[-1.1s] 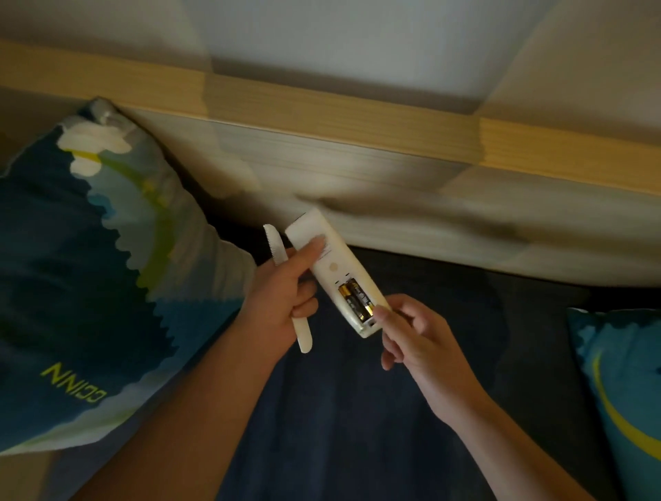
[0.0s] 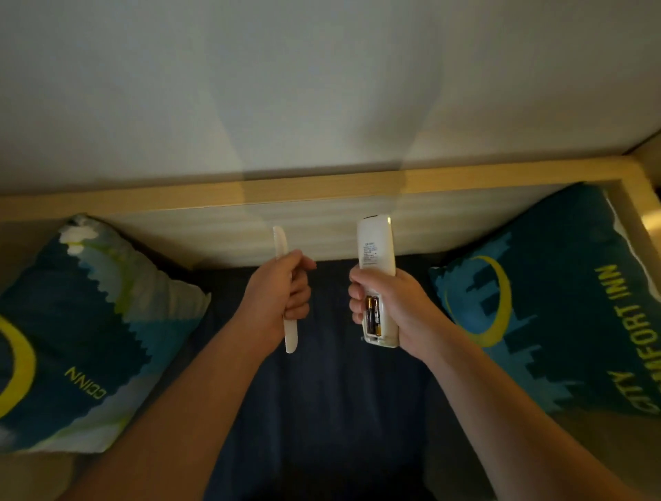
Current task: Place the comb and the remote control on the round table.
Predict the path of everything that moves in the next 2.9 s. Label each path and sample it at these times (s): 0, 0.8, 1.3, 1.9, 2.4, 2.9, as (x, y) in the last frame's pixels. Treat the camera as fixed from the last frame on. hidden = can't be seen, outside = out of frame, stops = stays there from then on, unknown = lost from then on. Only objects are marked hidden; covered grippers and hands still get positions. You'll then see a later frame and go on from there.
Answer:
white plastic comb: (286, 289) hidden hidden hidden outside outside
white remote control: (378, 281) hidden hidden hidden outside outside

